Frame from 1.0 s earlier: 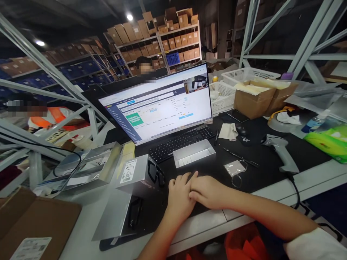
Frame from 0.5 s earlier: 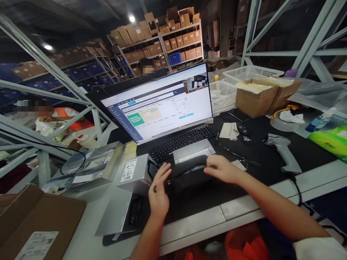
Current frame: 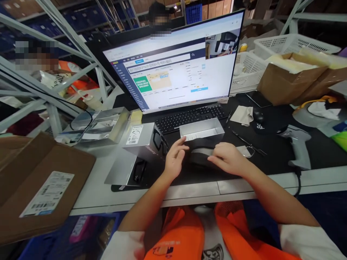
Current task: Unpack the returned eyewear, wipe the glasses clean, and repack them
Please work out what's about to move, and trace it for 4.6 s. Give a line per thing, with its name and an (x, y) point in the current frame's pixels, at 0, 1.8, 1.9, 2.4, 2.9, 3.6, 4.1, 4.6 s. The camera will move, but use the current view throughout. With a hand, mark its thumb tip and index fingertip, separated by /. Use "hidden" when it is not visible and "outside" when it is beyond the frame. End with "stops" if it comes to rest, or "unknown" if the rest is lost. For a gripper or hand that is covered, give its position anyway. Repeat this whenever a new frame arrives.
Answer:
black glasses case: (200, 155) (209, 159) (208, 159) (199, 118) (202, 119) (201, 124) (199, 129) (203, 130)
grey pouch with blue drawstring: hidden (273, 115) (260, 116) (248, 123) (248, 128) stops
small tag with string loop: (243, 151) (243, 151) (243, 151) (243, 151) (239, 156) (252, 134) hidden hidden
left hand: (183, 149)/(190, 149) (201, 176)/(199, 167) (200, 173)/(193, 170) (197, 129)/(186, 130) (198, 131)/(192, 129) (196, 134)/(190, 129) (199, 136)/(191, 130) (199, 136)/(191, 130)
right hand: (209, 157)/(218, 162) (258, 114)/(251, 112) (255, 117)/(251, 115) (241, 126)/(249, 118) (240, 162)/(231, 149) (253, 129)/(247, 120) (202, 123)/(199, 123) (193, 122)/(192, 119)

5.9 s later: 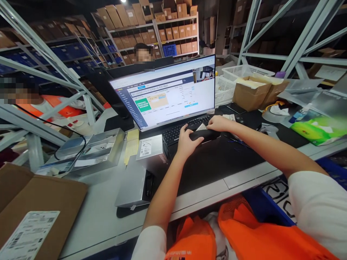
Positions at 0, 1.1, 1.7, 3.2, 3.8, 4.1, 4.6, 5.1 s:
black glasses case: (204, 134) (203, 132) (197, 142) (184, 137) stops
grey pouch with blue drawstring: (235, 129) (235, 129) (235, 129) (205, 120) (196, 135) (196, 136) (197, 142) (201, 146)
left hand: (201, 139)/(194, 136) (202, 141)/(196, 132) (190, 151)/(186, 140) (191, 135)/(189, 126) (203, 138)/(198, 132) (204, 140)/(195, 133) (196, 137)/(196, 137) (198, 140)/(197, 143)
right hand: (206, 128)/(209, 131) (211, 129)/(209, 123) (201, 133)/(197, 129) (207, 112)/(213, 117) (198, 121)/(194, 118) (199, 129)/(199, 129) (214, 116)/(210, 113) (205, 138)/(212, 136)

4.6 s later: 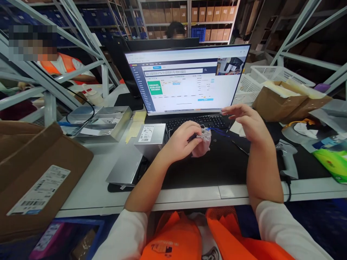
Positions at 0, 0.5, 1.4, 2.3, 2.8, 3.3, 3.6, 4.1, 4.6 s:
grey pouch with blue drawstring: (201, 144) (205, 149) (201, 138) (226, 123) (200, 136) (204, 134) (203, 134) (206, 135) (206, 135)
white protective sleeve: hidden hidden hidden hidden hidden (233, 118) (232, 118) (226, 121) (219, 124)
left hand: (201, 137)/(201, 138) (202, 142)/(200, 144) (202, 132)/(203, 128) (206, 134)/(200, 144) (188, 131)/(188, 131) (202, 139)/(197, 139) (193, 133)/(196, 134) (203, 129)/(202, 122) (210, 130)/(211, 132)
right hand: (229, 119)/(224, 115) (211, 141)/(219, 141) (209, 136)/(210, 137) (252, 98)/(246, 105) unknown

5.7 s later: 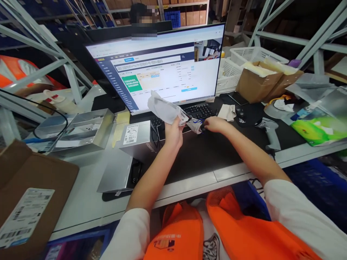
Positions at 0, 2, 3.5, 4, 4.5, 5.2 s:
white protective sleeve: (165, 110) hidden hidden hidden hidden (184, 106)
black-framed glasses: (176, 115) hidden hidden hidden hidden (192, 107)
right hand: (205, 125)/(204, 123) outside outside outside (256, 154)/(248, 148) (205, 105)/(205, 110)

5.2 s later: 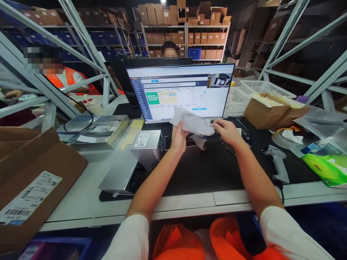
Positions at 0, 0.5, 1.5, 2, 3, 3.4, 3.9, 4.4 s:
white protective sleeve: (192, 122) (196, 125) (198, 124) (200, 140) hidden hidden hidden hidden
black-framed glasses: (200, 124) (205, 126) (221, 117) (228, 110) (211, 126) (199, 128) (204, 123) (195, 118)
white paper strip: hidden hidden (225, 117) (233, 112) (213, 126) (200, 128) (200, 129) (242, 117)
left hand: (184, 120)/(183, 116) (186, 121)/(192, 122) (180, 128)/(182, 129) (189, 143)/(189, 141) (200, 134)/(197, 119) (199, 130)/(194, 126) (195, 131)/(192, 126) (187, 125)/(183, 122)
right hand: (211, 124)/(211, 128) (221, 121)/(218, 118) (235, 112)/(235, 113) (248, 109)/(249, 107) (223, 121)/(222, 120) (204, 130)/(207, 132) (223, 121)/(218, 126) (237, 114)/(237, 118)

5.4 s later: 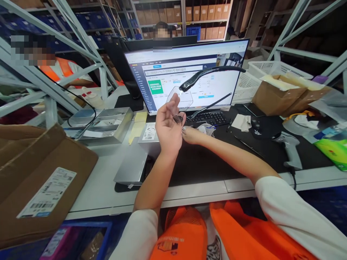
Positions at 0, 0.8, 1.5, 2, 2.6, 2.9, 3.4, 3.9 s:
black-framed glasses: (191, 95) (197, 102) (208, 119) (212, 119) (211, 117) (212, 118) (209, 117) (200, 119)
pale cleaning cloth: (242, 122) (242, 122) hidden hidden (243, 120) (243, 116) (242, 108) (211, 118)
left hand: (184, 114)/(175, 105) (187, 113)/(179, 103) (197, 122)/(201, 111) (201, 126)/(200, 111) (198, 122)/(197, 107) (198, 123)/(198, 108) (195, 122)/(197, 109) (193, 121)/(193, 111)
right hand: (182, 131)/(179, 133) (185, 136)/(182, 132) (225, 117)/(216, 108) (230, 116)/(221, 112) (229, 125)/(232, 122) unknown

